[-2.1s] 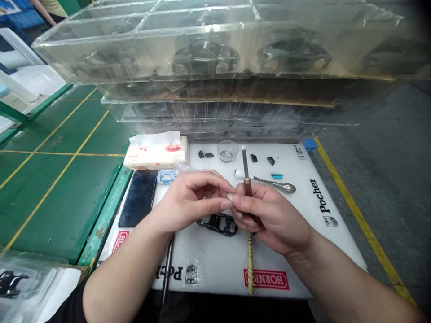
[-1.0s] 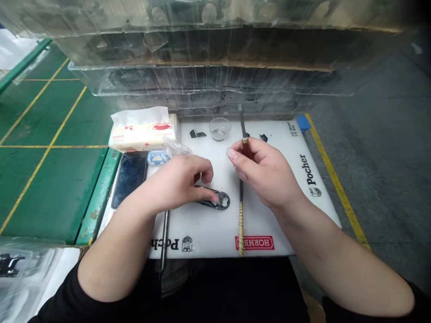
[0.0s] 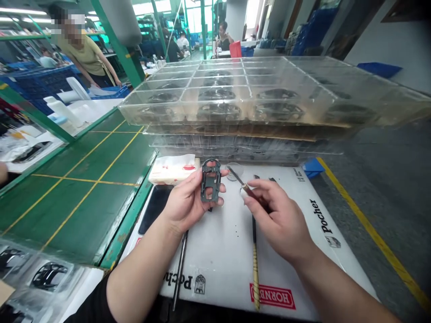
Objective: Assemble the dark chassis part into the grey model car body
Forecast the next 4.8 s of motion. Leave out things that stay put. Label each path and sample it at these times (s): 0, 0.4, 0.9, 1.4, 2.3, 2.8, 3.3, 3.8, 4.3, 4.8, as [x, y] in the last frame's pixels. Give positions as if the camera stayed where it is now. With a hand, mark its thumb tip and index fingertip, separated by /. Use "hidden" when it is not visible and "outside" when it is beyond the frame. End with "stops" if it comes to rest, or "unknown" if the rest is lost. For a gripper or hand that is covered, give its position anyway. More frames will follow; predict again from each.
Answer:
grey model car body: [211, 183] [215, 184] [216, 187] [218, 188] [218, 186] [218, 186] [219, 186] [214, 182] [216, 184] [219, 184]
wooden-handled flat file: [248, 190] [244, 196] [243, 197] [244, 198] [243, 200] [241, 200] [241, 200] [243, 195] [237, 201] [239, 203]
left hand: [205, 169]/[214, 164] [212, 176]/[218, 173] [214, 179]/[217, 181] [214, 181]/[218, 182] [219, 185]/[227, 172] [218, 184]/[228, 172] [219, 186]/[227, 172] [211, 180]/[212, 163] [218, 187]/[211, 164] [225, 194]/[215, 169]
right hand: [245, 195]/[243, 186] [244, 196]/[234, 192] [241, 198]/[233, 194] [244, 200]/[235, 195] [243, 200]/[234, 196] [239, 203]/[231, 200] [240, 202]/[232, 200] [243, 197]/[234, 188] [239, 204]/[231, 189] [241, 206]/[232, 193]

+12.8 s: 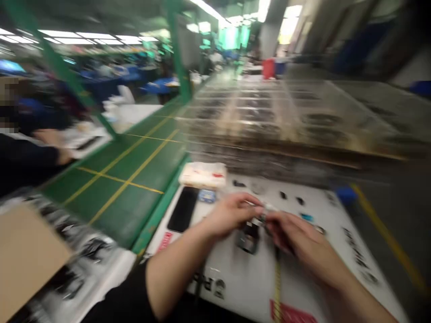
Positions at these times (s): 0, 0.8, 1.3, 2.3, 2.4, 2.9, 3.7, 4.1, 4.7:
grey model car body: [249, 234] [257, 232] [257, 232] [259, 232] [259, 232] [255, 229] [272, 226] [273, 218] [279, 224]
left hand: [277, 204]/[259, 199] [272, 212]/[264, 209] [273, 213]/[264, 208] [274, 214]/[265, 209] [274, 214]/[265, 209] [272, 209]/[262, 207] [277, 217]/[273, 213] [275, 218]/[263, 210] [276, 212]/[266, 212]
right hand: [281, 215]/[268, 227] [265, 230]/[263, 226] [265, 227]/[263, 227] [266, 229]/[271, 238] [266, 230]/[272, 239] [259, 230]/[264, 233] [281, 215]/[279, 224] [281, 218]/[279, 222] [293, 209]/[286, 216]

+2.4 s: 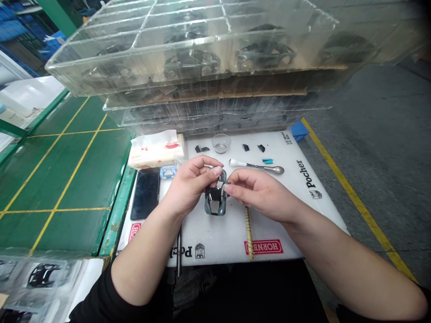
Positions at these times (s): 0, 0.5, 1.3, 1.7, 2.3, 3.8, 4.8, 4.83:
grey model car body: [215, 193] [213, 192] [228, 182] [228, 174] [234, 178] [228, 177] [229, 173] [229, 173]
left hand: [226, 170]/[221, 168] [223, 165]/[217, 166] [230, 172]/[229, 169] [229, 174]/[219, 169] [227, 167]/[223, 170] [227, 171]/[218, 170] [231, 176]/[224, 166] [231, 176]/[224, 166]
right hand: [218, 190]/[230, 194] [214, 192]/[225, 191] [231, 168]/[235, 178] [233, 171]/[234, 176] [244, 158]/[241, 168] [239, 157]/[240, 169] [241, 157]/[246, 172] [241, 158]/[246, 172]

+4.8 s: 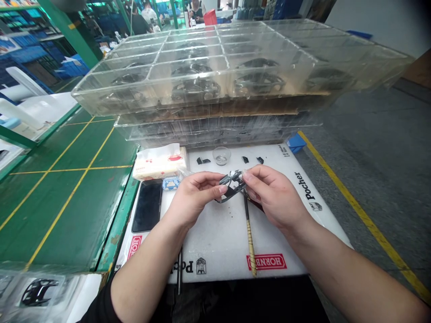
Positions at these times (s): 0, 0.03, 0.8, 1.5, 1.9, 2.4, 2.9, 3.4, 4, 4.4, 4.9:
left hand: [232, 189]/[225, 178] [232, 189]/[225, 178] [224, 181]/[223, 175] [226, 183]/[224, 178] [225, 182]/[222, 177] [236, 197]/[230, 179] [236, 199]/[230, 182] [232, 192]/[228, 174] [234, 188]/[226, 178] [233, 188]/[228, 177] [224, 182]/[224, 176]
right hand: [241, 171]/[246, 184] [241, 171]/[246, 184] [240, 172]/[244, 184] [241, 171]/[244, 183] [240, 171]/[243, 182] [233, 175]/[235, 180] [240, 169]/[240, 182] [243, 167]/[244, 184] [240, 169]/[244, 186] stops

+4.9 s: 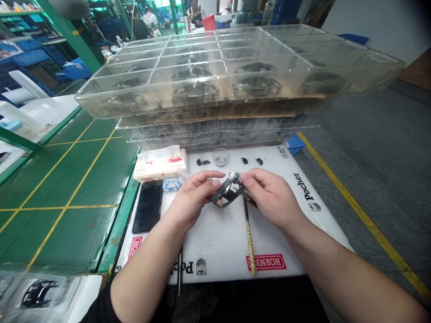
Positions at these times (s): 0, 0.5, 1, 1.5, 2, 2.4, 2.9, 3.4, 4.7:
grey model car body: [228, 189] [227, 189] [227, 189] [231, 188] [231, 189] [230, 190] [228, 190] [227, 191] [224, 211]
left hand: [224, 183]/[223, 177] [224, 184]/[224, 177] [226, 184]/[225, 179] [233, 195]/[228, 178] [235, 196]/[229, 182] [235, 197]/[231, 183] [227, 185]/[227, 179] [227, 186]/[227, 179] [226, 193]/[222, 188]
right hand: [239, 173]/[241, 189] [239, 171]/[241, 188] [238, 173]/[241, 188] [240, 170]/[243, 187] [239, 172]/[242, 189] [239, 172]/[242, 188] [238, 172]/[241, 189] [237, 174]/[241, 190] [221, 218]/[234, 210]

